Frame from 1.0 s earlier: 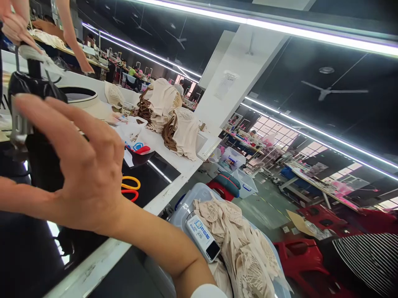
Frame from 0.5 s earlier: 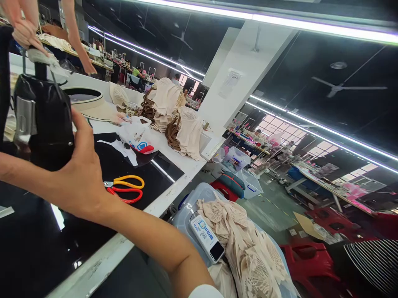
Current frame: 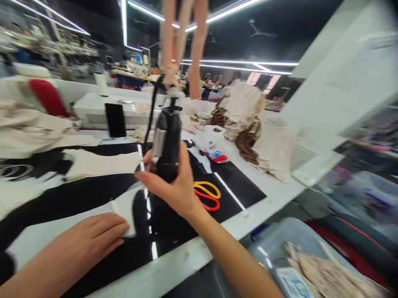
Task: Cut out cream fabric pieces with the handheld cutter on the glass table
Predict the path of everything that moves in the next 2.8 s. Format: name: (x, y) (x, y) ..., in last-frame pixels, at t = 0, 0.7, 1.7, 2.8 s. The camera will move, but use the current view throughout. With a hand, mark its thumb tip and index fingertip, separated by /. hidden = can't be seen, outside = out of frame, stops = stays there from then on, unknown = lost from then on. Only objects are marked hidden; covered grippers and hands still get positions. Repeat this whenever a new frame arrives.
black handheld electric cutter: (167, 145) (162, 169) (153, 172) (151, 186)
right hand: (127, 174)/(155, 138) (129, 198)/(153, 157) (120, 200)/(141, 159) (122, 210)/(150, 166)

